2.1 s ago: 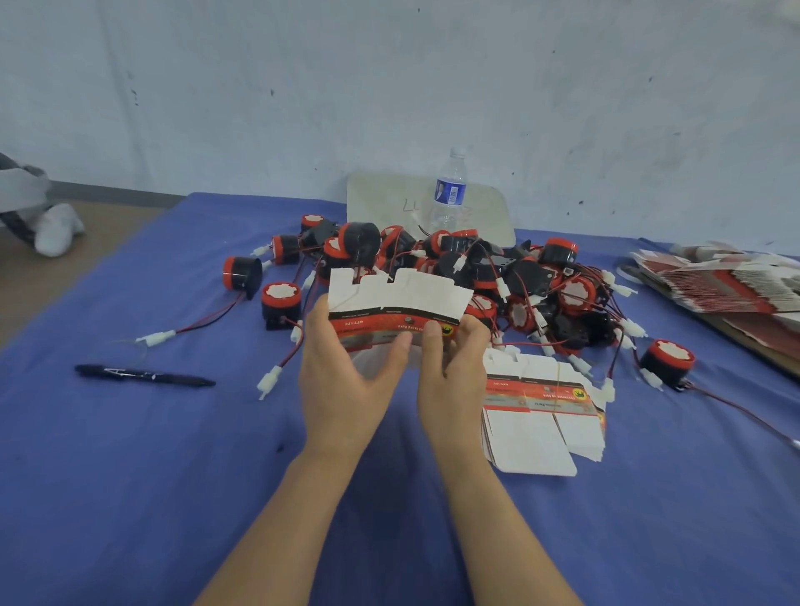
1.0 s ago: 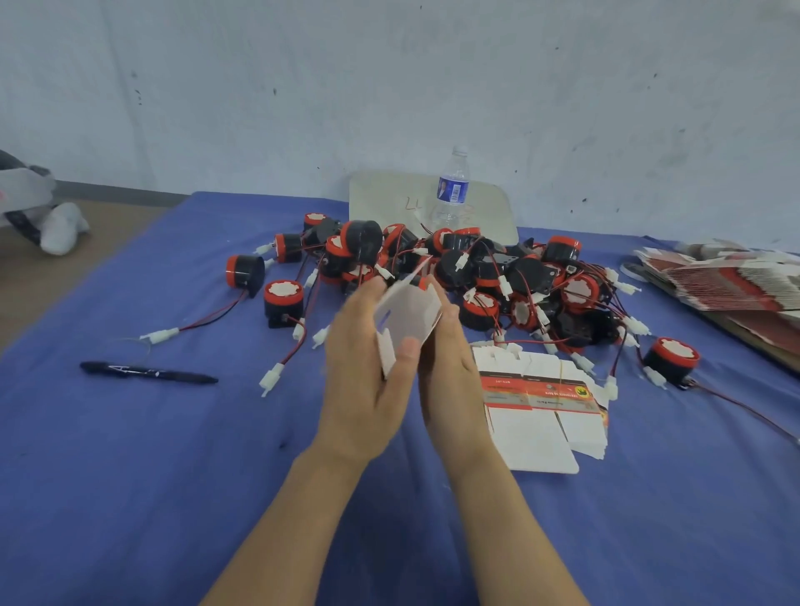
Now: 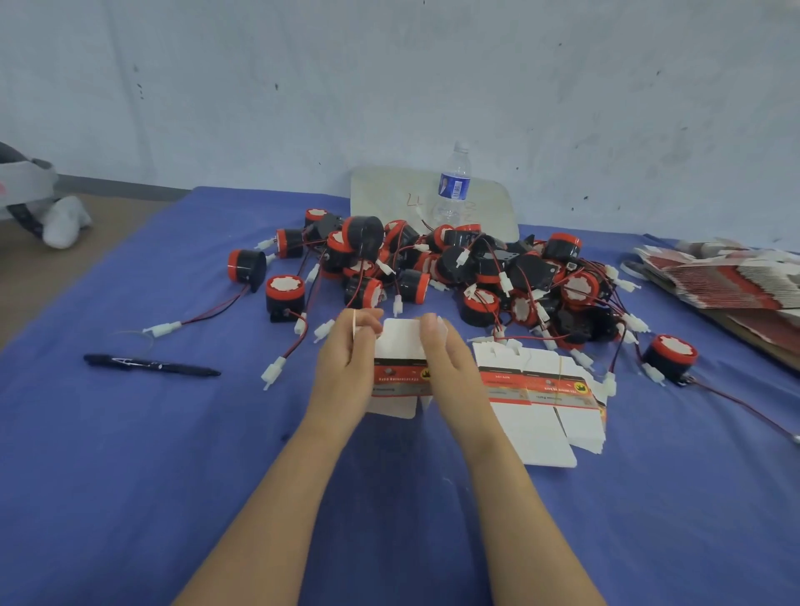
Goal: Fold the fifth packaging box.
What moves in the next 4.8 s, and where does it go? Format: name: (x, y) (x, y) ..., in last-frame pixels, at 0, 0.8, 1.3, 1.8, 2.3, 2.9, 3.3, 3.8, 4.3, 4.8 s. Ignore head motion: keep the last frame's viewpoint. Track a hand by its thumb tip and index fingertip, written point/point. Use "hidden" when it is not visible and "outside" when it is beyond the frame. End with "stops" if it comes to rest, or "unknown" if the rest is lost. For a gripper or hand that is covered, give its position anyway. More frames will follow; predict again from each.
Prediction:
red and white packaging box: (400, 362) (405, 369) (393, 359) (387, 347) (391, 355) (380, 348) (395, 352) (381, 337) (400, 336) (394, 335)
left hand: (365, 321)/(384, 320) (374, 324)/(392, 303) (361, 330)/(376, 303) (399, 342)/(385, 306) (393, 337)/(375, 295) (377, 335)/(369, 311) (382, 355)/(384, 303) (369, 341)/(369, 297) (375, 336)/(378, 315) (385, 321)/(381, 312)
right hand: (420, 317)/(397, 328) (442, 316)/(407, 324) (432, 321)/(396, 325) (425, 324)/(404, 293) (413, 342)/(404, 325) (412, 339)/(404, 306) (414, 348)/(414, 316) (411, 339)/(409, 299) (418, 341)/(421, 311) (426, 320)/(416, 301)

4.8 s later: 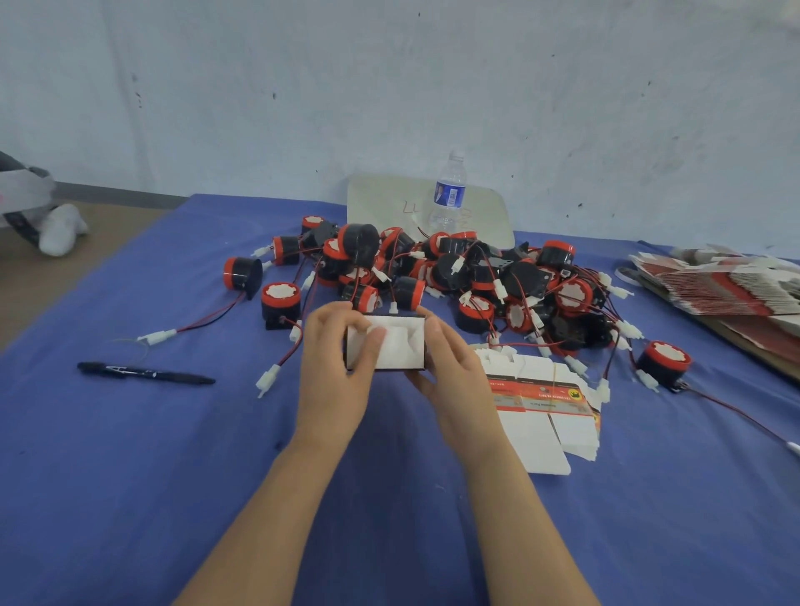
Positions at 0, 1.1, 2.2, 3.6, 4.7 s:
red and white packaging box: (388, 342) (396, 330) (394, 348) (390, 370) (392, 393)
left hand: (379, 329)/(375, 320) (412, 342)/(365, 288) (390, 334)/(373, 329) (358, 364)/(340, 354) (364, 329)/(375, 332)
right hand: (420, 328)/(409, 309) (418, 330)/(424, 298) (363, 379)/(354, 366) (415, 365)/(419, 344) (418, 331)/(413, 335)

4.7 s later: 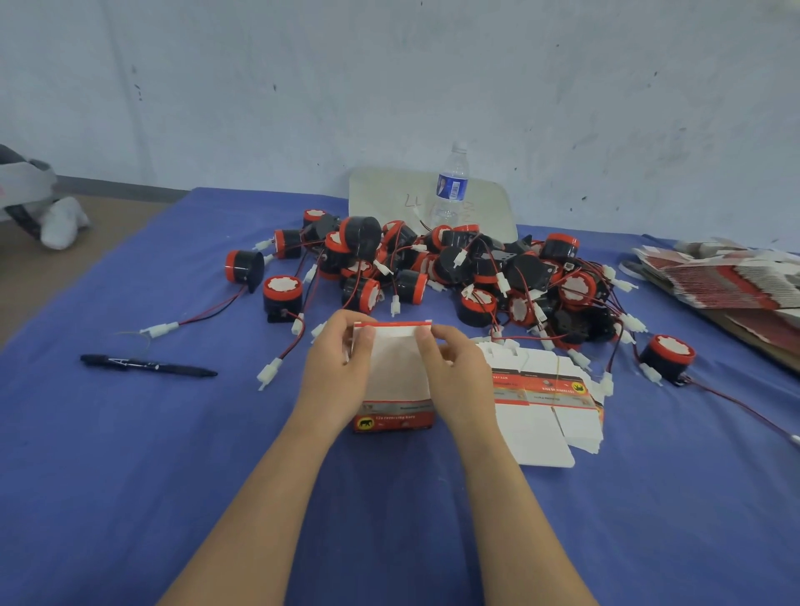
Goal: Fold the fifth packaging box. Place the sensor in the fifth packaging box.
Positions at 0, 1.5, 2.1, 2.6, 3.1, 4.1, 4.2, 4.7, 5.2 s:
red and white packaging box: (394, 385) (399, 387) (365, 361) (365, 362) (366, 363) (408, 359) (410, 363) (399, 365) (395, 367)
red and black wired sensor: (361, 235) (361, 235) (361, 235) (361, 235) (268, 230) (488, 285) (465, 301) (409, 338) (396, 354)
red and black wired sensor: (282, 297) (282, 297) (282, 297) (282, 297) (279, 291) (253, 337) stops
left hand: (366, 321)/(377, 325) (367, 342)/(374, 322) (318, 343)/(325, 308) unknown
right hand: (420, 323)/(415, 327) (429, 343)/(438, 340) (409, 330)/(410, 314) (296, 339)/(299, 343) (344, 243)/(322, 221) (476, 280)/(479, 265) (450, 293)/(453, 283) (390, 353)/(410, 307) (386, 351)/(395, 319)

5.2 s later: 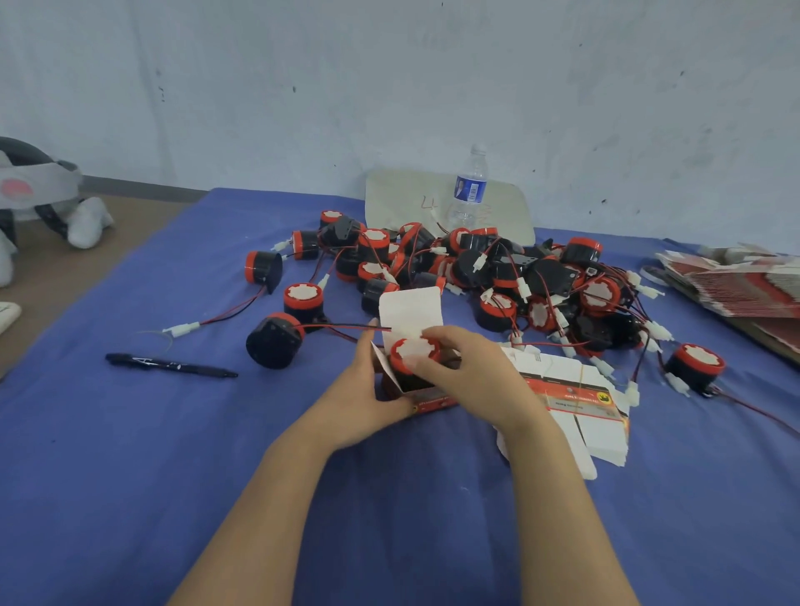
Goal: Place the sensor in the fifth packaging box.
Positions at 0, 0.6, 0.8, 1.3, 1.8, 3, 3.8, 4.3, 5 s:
left hand: (419, 400)/(393, 313) (415, 360)/(411, 343) (421, 359)/(408, 349) (419, 360)/(403, 342) (420, 359)/(405, 340) (422, 365)/(388, 335) stops
right hand: (407, 357)/(416, 323) (420, 357)/(423, 360) (441, 362)/(420, 362) (454, 327)/(428, 337) (447, 334)/(444, 350) (454, 343)/(447, 336) (457, 331)/(463, 324) (455, 361)/(434, 365) (443, 343)/(442, 348)

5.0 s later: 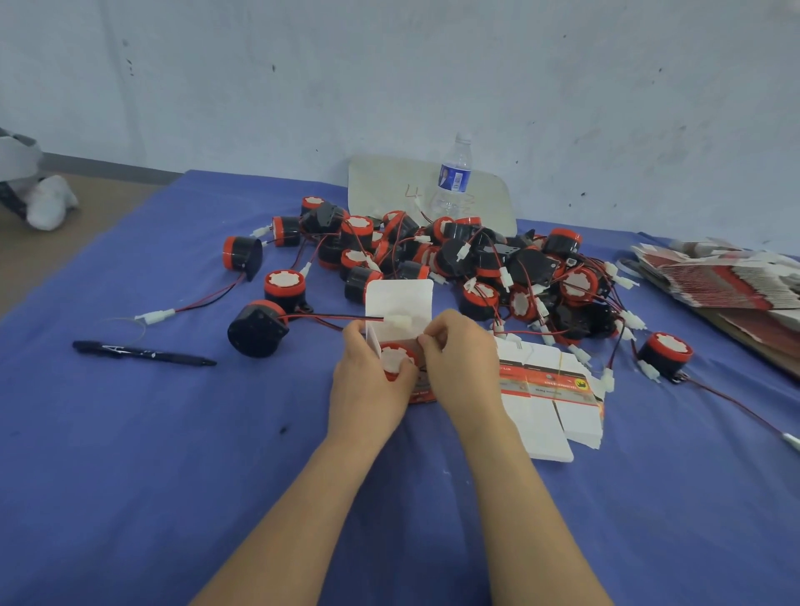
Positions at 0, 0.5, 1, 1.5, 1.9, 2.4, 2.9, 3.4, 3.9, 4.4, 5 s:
red and white packaging box: (406, 367) (407, 367) (408, 367) (410, 369) (405, 368) (404, 372) (408, 373) (400, 384) stops
left hand: (410, 352)/(374, 322) (411, 352)/(373, 326) (393, 329)/(398, 330) (394, 348)/(377, 327) (388, 347)/(366, 330) (380, 308)/(365, 293) (385, 344)/(407, 334) (398, 382)/(412, 350) (396, 364)/(409, 340) (382, 362)/(415, 346) (390, 354)/(417, 348)
right hand: (427, 330)/(426, 336) (432, 347)/(428, 339) (422, 354)/(415, 361) (418, 353)/(461, 322) (420, 349)/(416, 327) (415, 356)/(430, 335) (429, 346)/(442, 335) (413, 381)/(410, 348) (417, 367)/(411, 343) (418, 364)/(415, 354) (415, 369)/(418, 344)

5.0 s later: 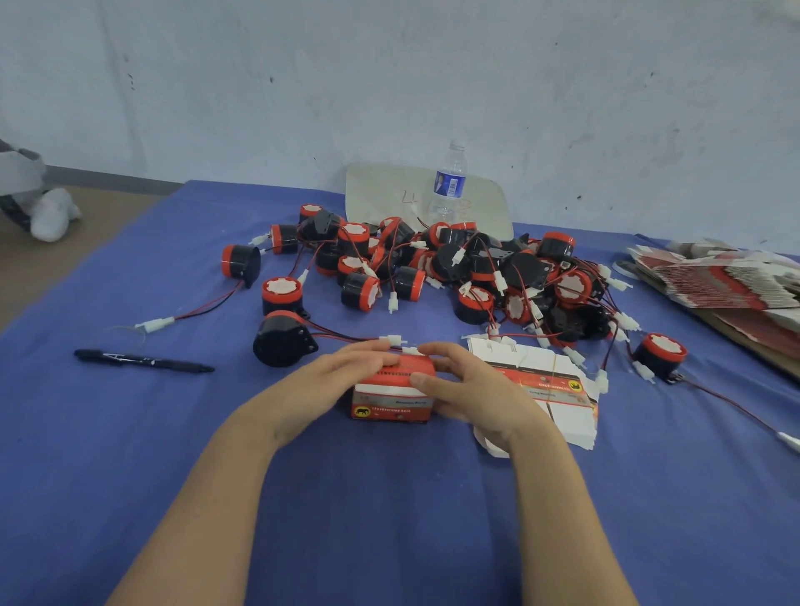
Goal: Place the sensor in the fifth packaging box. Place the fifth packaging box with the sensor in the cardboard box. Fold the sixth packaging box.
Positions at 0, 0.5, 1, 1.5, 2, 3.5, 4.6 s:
red and white packaging box: (392, 389) (391, 389) (407, 371) outside hidden hidden hidden
stack of flat packaging boxes: (542, 392) (542, 392) (542, 392) (542, 392) (542, 392) (524, 398) (512, 397)
left hand: (384, 358)/(411, 352) (372, 365)/(393, 333) (387, 362)/(395, 339) outside outside (479, 368)/(473, 371) (487, 377)/(474, 392)
right hand: (409, 373)/(412, 348) (396, 372)/(404, 359) (419, 357)/(433, 326) outside outside (553, 397)/(553, 395) (552, 392)/(560, 380)

